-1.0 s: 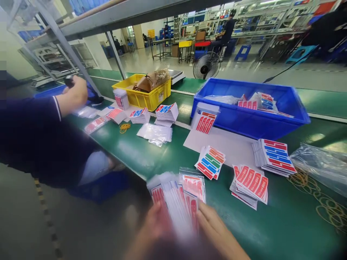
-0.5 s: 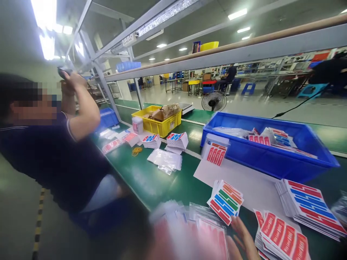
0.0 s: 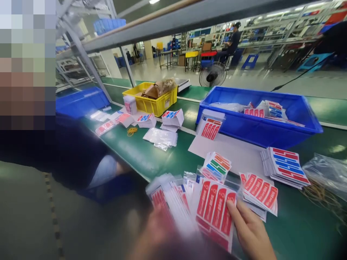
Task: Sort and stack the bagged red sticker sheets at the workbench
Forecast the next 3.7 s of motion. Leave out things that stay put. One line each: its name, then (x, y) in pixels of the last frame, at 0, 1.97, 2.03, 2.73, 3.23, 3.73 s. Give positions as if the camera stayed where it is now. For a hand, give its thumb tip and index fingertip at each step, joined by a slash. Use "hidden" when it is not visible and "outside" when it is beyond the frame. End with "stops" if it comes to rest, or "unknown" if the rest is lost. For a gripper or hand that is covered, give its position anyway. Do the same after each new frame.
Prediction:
stack of bagged red sticker sheets: (171, 206) hidden (172, 211) (173, 214) (174, 214) (181, 219)
bagged red sticker sheet: hidden hidden hidden hidden (211, 221) (226, 215)
right hand: (224, 203)/(218, 193) (225, 205)/(221, 195) (230, 202)/(235, 188) (227, 204)/(234, 189) (218, 210)/(210, 203) (201, 217)/(206, 233)

